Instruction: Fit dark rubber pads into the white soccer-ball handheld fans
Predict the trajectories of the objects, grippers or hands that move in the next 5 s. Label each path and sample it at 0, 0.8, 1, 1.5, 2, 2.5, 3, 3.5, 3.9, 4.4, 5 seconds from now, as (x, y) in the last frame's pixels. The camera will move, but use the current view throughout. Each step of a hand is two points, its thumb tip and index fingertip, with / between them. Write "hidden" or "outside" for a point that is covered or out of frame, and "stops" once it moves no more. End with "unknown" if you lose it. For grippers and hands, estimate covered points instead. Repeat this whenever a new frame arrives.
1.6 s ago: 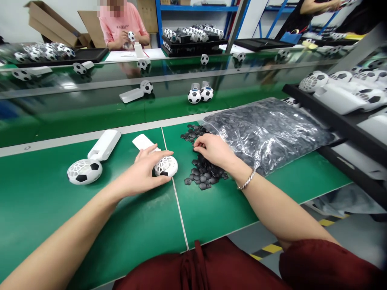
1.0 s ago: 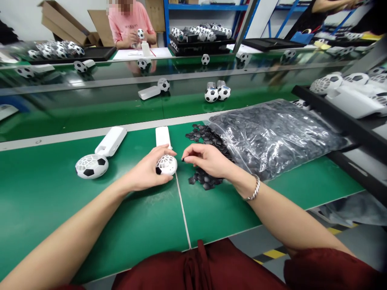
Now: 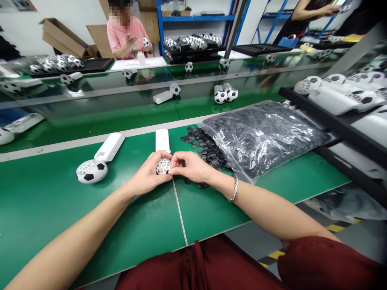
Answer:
white soccer-ball handheld fan: (163, 157) (159, 155) (158, 157) (160, 156) (162, 156) (159, 156) (136, 102) stops
white soccer-ball handheld fan: (16, 129) (16, 129) (16, 129) (16, 129) (16, 129) (16, 129) (16, 129) (97, 110) (87, 96) (164, 153) (157, 160)
left hand: (171, 175)/(172, 160) (161, 173)/(164, 156) (158, 175)/(163, 156) (163, 173)/(164, 156) (167, 170)/(164, 157) (165, 171)/(164, 159) (146, 117)/(139, 108) (106, 108)/(97, 103) (98, 99)/(77, 85) (167, 165)/(170, 141) (171, 168)/(167, 147)
right hand: (168, 174)/(173, 171) (185, 151)/(181, 151) (180, 160)/(178, 160) (169, 167)/(170, 166) (167, 168)/(169, 167) (164, 167)/(171, 166) (194, 150)/(192, 143) (195, 146)/(193, 140) (199, 145)/(195, 146) (188, 150)/(184, 148) (176, 163)/(175, 164)

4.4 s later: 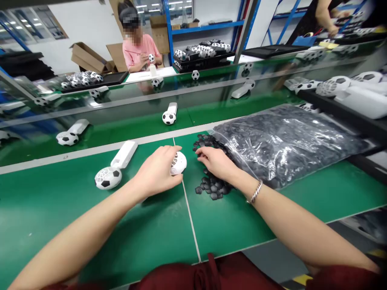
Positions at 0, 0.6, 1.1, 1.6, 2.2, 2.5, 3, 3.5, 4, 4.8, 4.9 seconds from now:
white soccer-ball handheld fan: (177, 164) (171, 169) (170, 168) (171, 167) (179, 169) (179, 170) (171, 170) stops
left hand: (179, 173)/(181, 149) (182, 176)/(178, 154) (182, 174)/(178, 155) (182, 173)/(178, 155) (179, 176)/(182, 156) (182, 181)/(184, 155) (163, 172)/(180, 157) (164, 172)/(180, 156) (164, 169)/(180, 156) (178, 181)/(181, 157) (181, 181)/(180, 156)
right hand: (199, 157)/(195, 155) (187, 171)/(186, 173) (185, 170)/(185, 171) (184, 170)/(188, 171) (199, 151)/(198, 149) (201, 154)/(199, 154) (206, 152)/(201, 151) (198, 161)/(189, 161) (192, 162)/(188, 163) (188, 173)/(187, 174) (187, 175)/(186, 175)

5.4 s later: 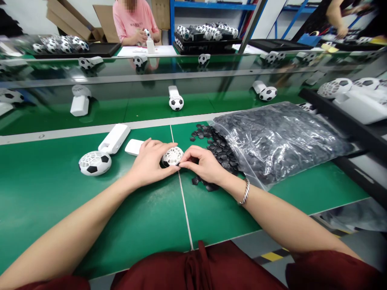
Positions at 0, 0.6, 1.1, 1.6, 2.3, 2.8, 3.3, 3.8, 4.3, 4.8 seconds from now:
white soccer-ball handheld fan: (168, 155) (170, 157) (171, 156) (170, 156) (169, 156) (171, 156) (174, 157) (169, 157) (150, 157) (151, 155)
left hand: (179, 168)/(177, 147) (180, 170)/(177, 147) (178, 173)/(182, 156) (174, 173)/(183, 156) (177, 173)/(183, 161) (180, 172)/(183, 161) (179, 177)/(183, 164) (175, 180)/(177, 161) (156, 176)/(166, 157) (152, 171)/(162, 153)
right hand: (181, 163)/(183, 165) (193, 161)/(195, 157) (191, 161)/(188, 159) (187, 161)/(185, 159) (180, 168)/(181, 170) (180, 168)/(183, 164) (187, 146)/(186, 141) (193, 151)/(193, 152) (201, 148)/(192, 148) (179, 157)/(172, 154)

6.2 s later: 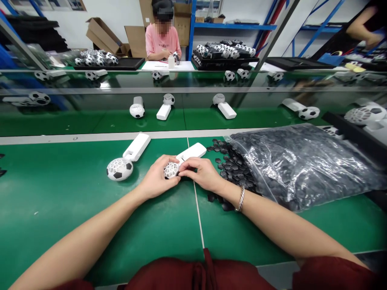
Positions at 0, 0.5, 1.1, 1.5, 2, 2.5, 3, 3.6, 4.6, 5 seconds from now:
white soccer-ball handheld fan: (179, 164) (185, 164) (316, 124) stops
white soccer-ball handheld fan: (224, 106) (224, 106) (243, 102) (242, 102) (212, 165) (182, 189) (191, 187) (203, 204) (203, 191) (205, 188)
white soccer-ball handheld fan: (137, 108) (137, 108) (137, 108) (142, 102) (84, 162) stops
left hand: (178, 177)/(180, 164) (180, 174)/(183, 162) (184, 110)/(185, 101) (144, 118)/(145, 111) (130, 183)/(128, 160) (179, 179)/(177, 159) (188, 186)/(185, 155) (187, 200)/(189, 177) (197, 190)/(192, 168) (197, 188)/(193, 168)
right hand: (179, 173)/(180, 174) (181, 168)/(183, 167) (240, 110)/(247, 103) (241, 112)/(245, 105) (197, 178)/(190, 157) (222, 197)/(216, 193) (203, 177)/(209, 177) (212, 169)/(210, 171) (198, 188)/(201, 185) (197, 188)/(196, 170)

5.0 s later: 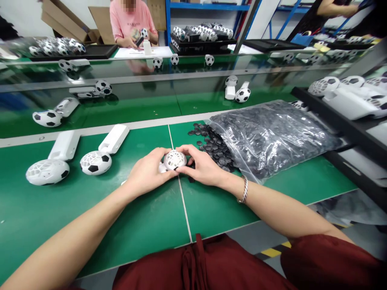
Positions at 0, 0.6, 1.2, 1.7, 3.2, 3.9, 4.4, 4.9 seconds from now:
left hand: (179, 172)/(174, 154) (161, 168)/(177, 151) (160, 164)/(177, 151) (182, 173)/(177, 151) (173, 179)/(184, 162) (178, 174)/(182, 162) (173, 174)/(176, 156) (171, 175)/(177, 158)
right hand: (178, 171)/(176, 154) (196, 158)/(193, 161) (191, 160)/(185, 158) (180, 169)/(180, 166) (187, 168)/(182, 168) (180, 169)/(184, 165) (196, 164)/(195, 163) (184, 166)/(180, 166)

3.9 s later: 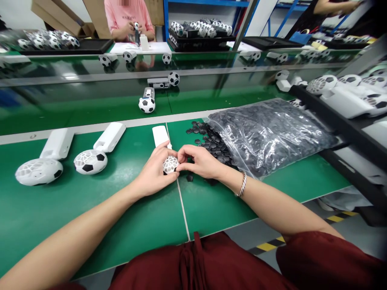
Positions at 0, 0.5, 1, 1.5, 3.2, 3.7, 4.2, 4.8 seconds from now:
white soccer-ball handheld fan: (167, 157) (165, 153) (171, 156) (171, 156) (149, 79) stops
white soccer-ball handheld fan: (46, 161) (46, 161) (46, 161) (46, 161) (46, 161) (42, 169) (37, 178) (166, 156)
left hand: (176, 172)/(179, 159) (170, 172)/(173, 153) (168, 173)/(174, 156) (169, 173)/(175, 156) unknown
right hand: (177, 167)/(182, 163) (194, 162)/(192, 160) (181, 163)/(177, 163) (177, 163)/(174, 162) (193, 167)/(189, 163) (196, 156)/(195, 153) (192, 153)/(187, 153) (188, 153)/(182, 151)

